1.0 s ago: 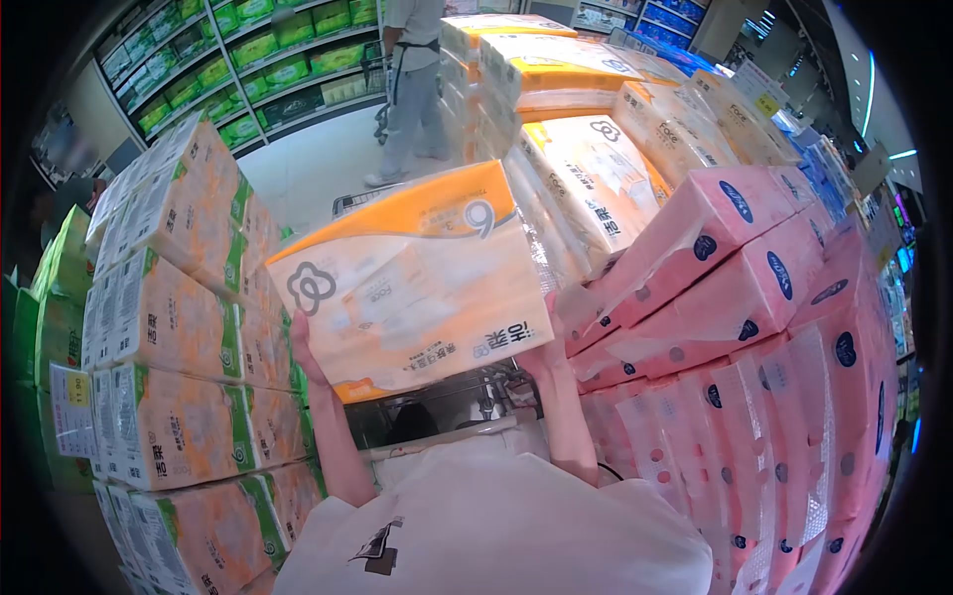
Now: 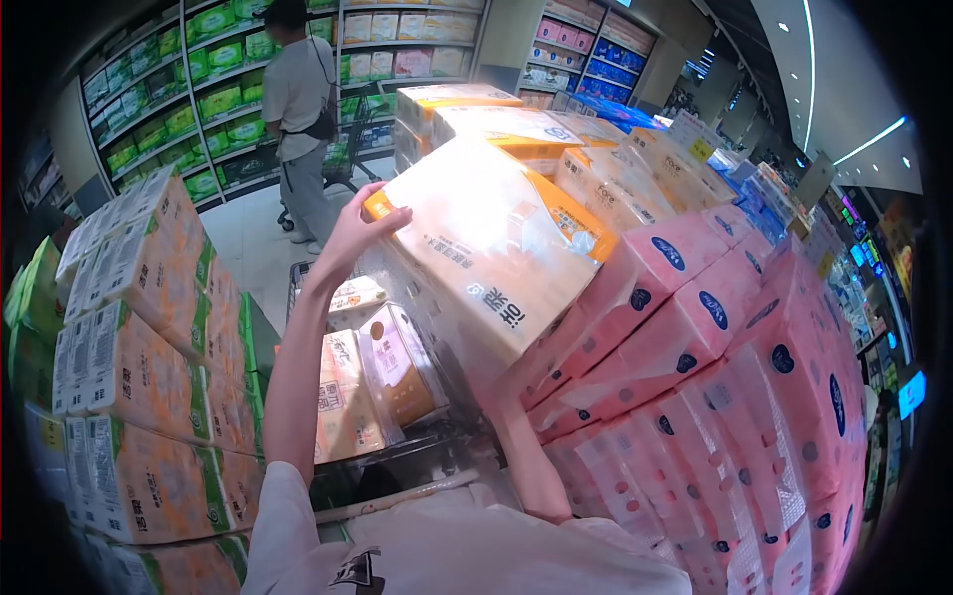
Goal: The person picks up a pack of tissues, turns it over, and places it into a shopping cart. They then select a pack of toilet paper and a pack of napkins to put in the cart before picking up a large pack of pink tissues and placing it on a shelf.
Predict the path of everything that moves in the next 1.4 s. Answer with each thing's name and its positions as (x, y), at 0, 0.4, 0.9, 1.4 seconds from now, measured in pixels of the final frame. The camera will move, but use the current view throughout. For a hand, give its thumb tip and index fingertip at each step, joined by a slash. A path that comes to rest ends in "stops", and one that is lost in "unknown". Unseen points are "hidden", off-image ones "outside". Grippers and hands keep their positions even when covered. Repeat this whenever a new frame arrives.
orange and white tissue pack: (488, 245) (508, 236) (533, 227) (542, 221)
left hand: (410, 213)/(395, 185) (468, 256)/(417, 181) (507, 231)/(462, 191) (510, 238)/(485, 206)
right hand: (525, 332)/(499, 305) (532, 319)/(508, 295) (541, 306)/(497, 277) (522, 305)/(509, 279)

